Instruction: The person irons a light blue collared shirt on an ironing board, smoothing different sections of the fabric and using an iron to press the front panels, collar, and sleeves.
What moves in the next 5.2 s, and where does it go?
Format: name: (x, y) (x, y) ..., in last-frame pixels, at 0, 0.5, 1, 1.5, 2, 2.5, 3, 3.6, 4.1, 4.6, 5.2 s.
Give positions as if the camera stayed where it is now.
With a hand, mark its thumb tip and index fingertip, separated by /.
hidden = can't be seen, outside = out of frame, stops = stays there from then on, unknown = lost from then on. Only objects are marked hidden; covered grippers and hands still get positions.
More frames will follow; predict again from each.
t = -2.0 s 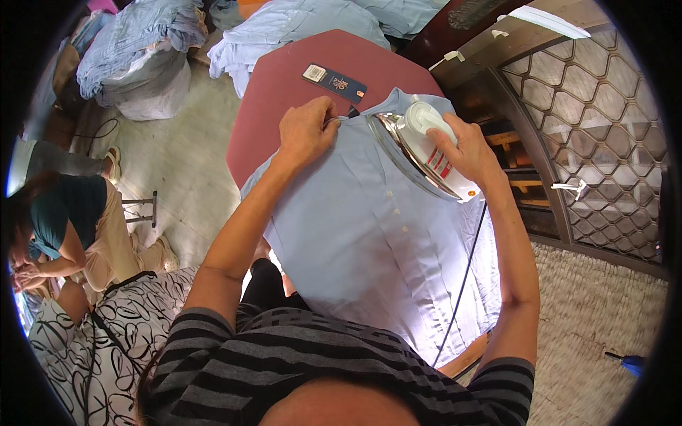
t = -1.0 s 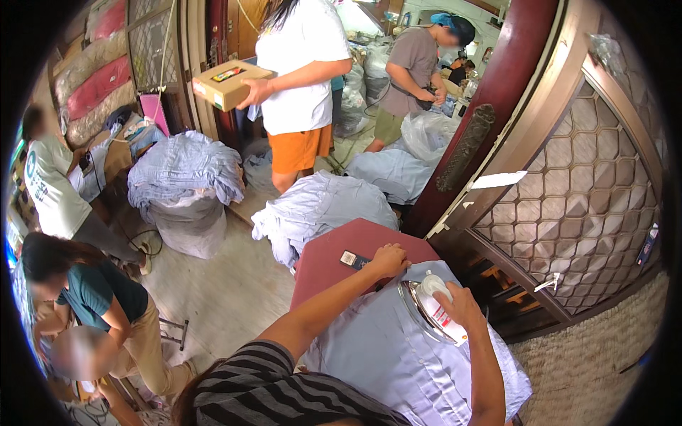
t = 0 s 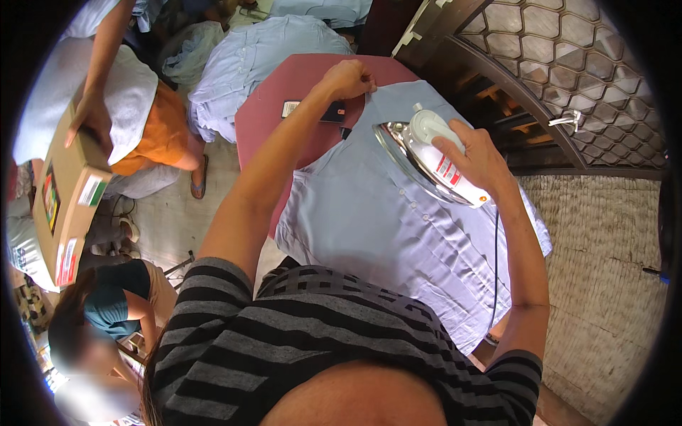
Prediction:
white and chrome iron: (433, 159) (431, 166) (429, 152) (435, 150) (424, 161) (371, 174) (341, 180) (309, 224) (309, 234) (298, 225) (307, 231)
light blue buttoned shirt: (410, 213) (398, 225) (400, 238) (409, 233) (404, 231) (393, 238) (396, 249) (387, 248) (398, 240) (414, 223) (403, 210)
navy hang tag: (314, 111) (314, 111) (314, 111) (314, 111) (314, 111) (314, 111) (314, 111) (314, 111) (314, 111) (314, 111) (328, 122)
left hand: (373, 87)/(371, 85) (303, 172)/(287, 170) (299, 164)/(289, 160) (357, 167)/(349, 162) (351, 160)/(344, 154) (303, 171)/(293, 167) (287, 215)/(279, 217) (280, 234)/(276, 233) (289, 238)/(284, 237) (278, 237)/(272, 238) (350, 107)/(351, 96)
right hand: (435, 141)/(447, 140) (431, 149)/(446, 147) (426, 135)/(436, 130) (435, 131)/(440, 127) (435, 149)/(442, 139) (373, 169)/(384, 153) (322, 167)/(344, 151) (291, 210)/(315, 198) (301, 228)/(324, 217) (287, 226)/(310, 214) (302, 238)/(329, 245)

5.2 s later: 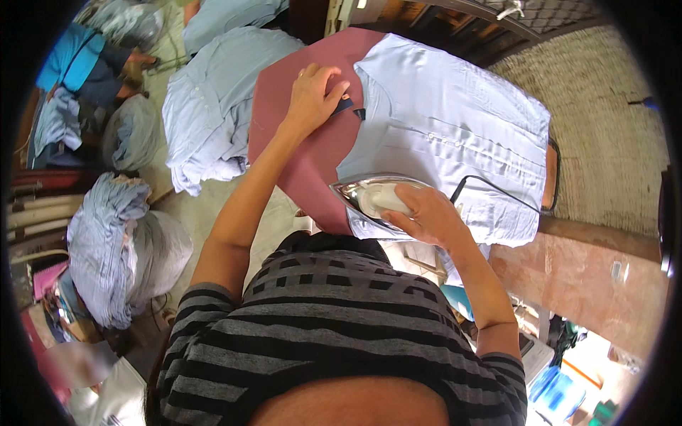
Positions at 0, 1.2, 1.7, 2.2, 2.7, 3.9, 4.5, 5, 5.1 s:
white and chrome iron: (382, 206) (395, 171) (396, 162) (425, 222) (449, 236) (430, 188) (403, 153) (407, 154) (410, 157)
navy hang tag: (337, 106) (323, 99) stops
left hand: (345, 84)/(338, 75) (369, 62)/(366, 51) (367, 57)/(366, 48) (382, 149)/(398, 122) (346, 164)/(362, 146) (363, 113)/(371, 93) (352, 83)/(361, 62) (355, 79)/(362, 63) (360, 77)/(362, 60)
right hand: (385, 214)/(405, 205) (407, 167)/(419, 170) (407, 159)/(419, 164) (435, 220)/(442, 217) (460, 232)/(461, 238) (440, 180)/(446, 186) (413, 145)/(419, 155) stops

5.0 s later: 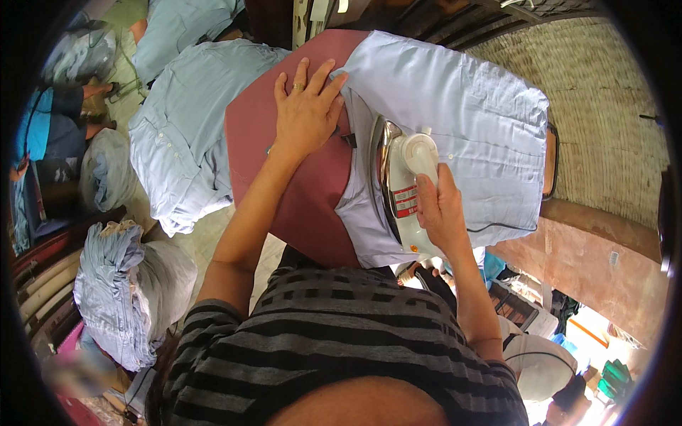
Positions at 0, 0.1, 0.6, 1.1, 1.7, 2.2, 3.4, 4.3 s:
white and chrome iron: (409, 189) (413, 192) (457, 124) (424, 78) (401, 79) (404, 81) (407, 78) (402, 102)
light blue buttoned shirt: (448, 144) (448, 144) (434, 151) (427, 149) (428, 161) (428, 161) (427, 160) (420, 151)
left hand: (339, 99)/(345, 77) (344, 96)/(345, 74) (333, 71)/(324, 68) (316, 73)/(311, 69) (359, 163)/(352, 151) (347, 208)/(323, 207) (365, 157)/(361, 156) (359, 160)/(350, 159)
right hand: (418, 178)/(426, 184) (418, 182)/(427, 186) (463, 108)/(465, 106) (417, 56)/(424, 55) (397, 63)/(397, 55) (390, 61)/(389, 52) (396, 62)/(389, 52) (406, 93)/(394, 80)

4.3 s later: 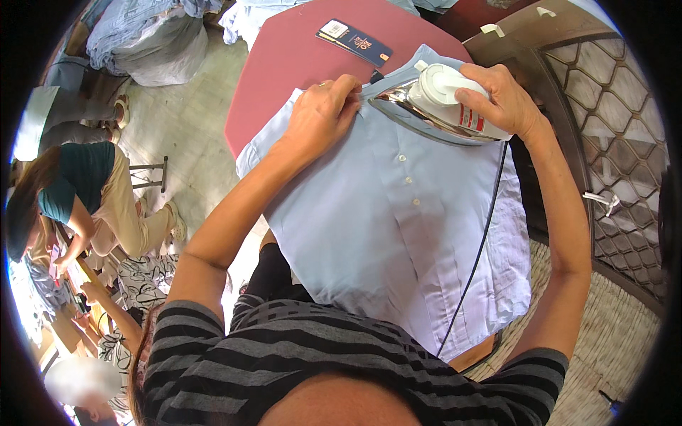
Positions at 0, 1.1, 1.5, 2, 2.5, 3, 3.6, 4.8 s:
white and chrome iron: (445, 104) (370, 98) (327, 97) (346, 170) (343, 245) (343, 238) (378, 282) (479, 167)
light blue buttoned shirt: (396, 202) (386, 203) (385, 210) (411, 211) stops
left hand: (361, 109)/(359, 96) (294, 91)/(283, 93) (264, 140)/(250, 145) (274, 143)/(259, 144) (267, 147)/(256, 137) (313, 139)/(325, 115) (400, 107)/(392, 96) (429, 71)/(417, 56)
right hand: (457, 94)/(460, 91) (368, 85)/(391, 78) (310, 68)/(338, 66) (351, 139)/(379, 150) (348, 239)/(364, 247) (341, 246)/(360, 253) (395, 281)/(402, 284) (494, 145)/(499, 165)

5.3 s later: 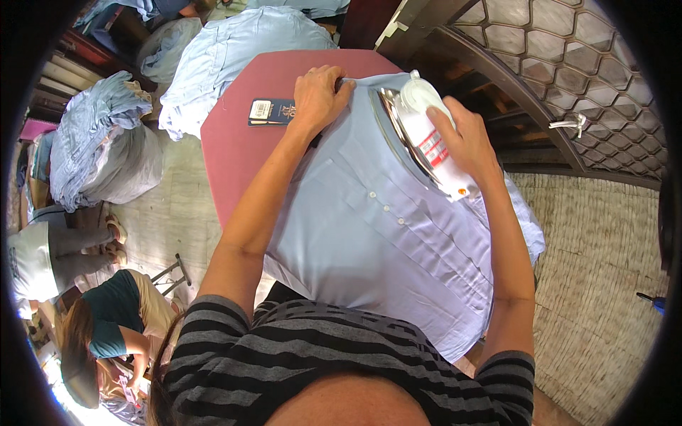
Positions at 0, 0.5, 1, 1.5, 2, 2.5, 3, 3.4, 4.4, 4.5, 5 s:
white and chrome iron: (428, 137) (415, 126) (406, 120) (403, 125) (401, 236) (331, 201) (329, 190) (333, 190) (336, 236) (347, 276) (443, 321)
left hand: (353, 84)/(344, 79) (339, 79)/(335, 78) (335, 71)/(332, 69) (355, 182)/(365, 166) (321, 105)/(322, 92) (358, 90)/(347, 82) (355, 89)/(345, 85) (349, 99)/(341, 94) (341, 93)/(342, 84) (336, 127)/(349, 106) (359, 225)/(378, 187)
right hand: (430, 110)/(446, 121) (414, 96)/(430, 108) (404, 96)/(413, 98) (395, 94)/(401, 96) (424, 221)/(421, 224) (343, 183)/(349, 201) (344, 178)/(349, 194) (346, 172)/(352, 185) (350, 215)/(357, 223) (370, 267)/(369, 268) (468, 315)/(459, 323)

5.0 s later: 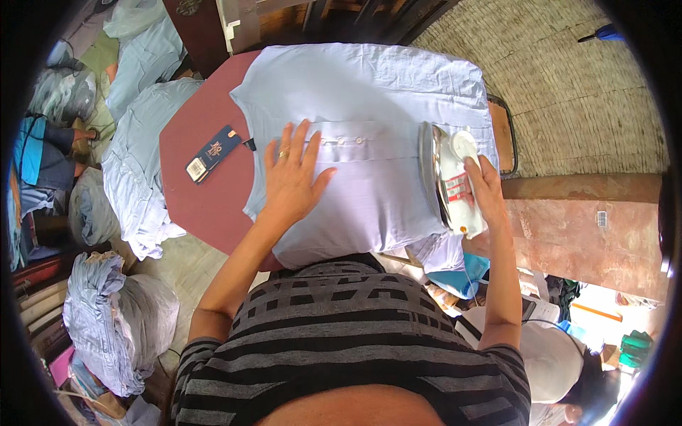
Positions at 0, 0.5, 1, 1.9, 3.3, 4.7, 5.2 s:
white and chrome iron: (454, 181) (438, 141) (451, 158) (485, 148) (504, 161) (525, 131) (525, 131)
left hand: (330, 173)/(317, 137) (333, 139)/(314, 110) (329, 140)/(317, 109) (407, 155)/(405, 125) (432, 155)/(432, 125) (400, 250)/(391, 259) (403, 262)/(402, 253)
right hand: (466, 160)/(466, 172) (438, 124)/(432, 123) (448, 149)/(448, 144) (482, 135)/(483, 140) (506, 152)/(503, 149) (476, 77)/(478, 61) (379, 44)/(379, 42)

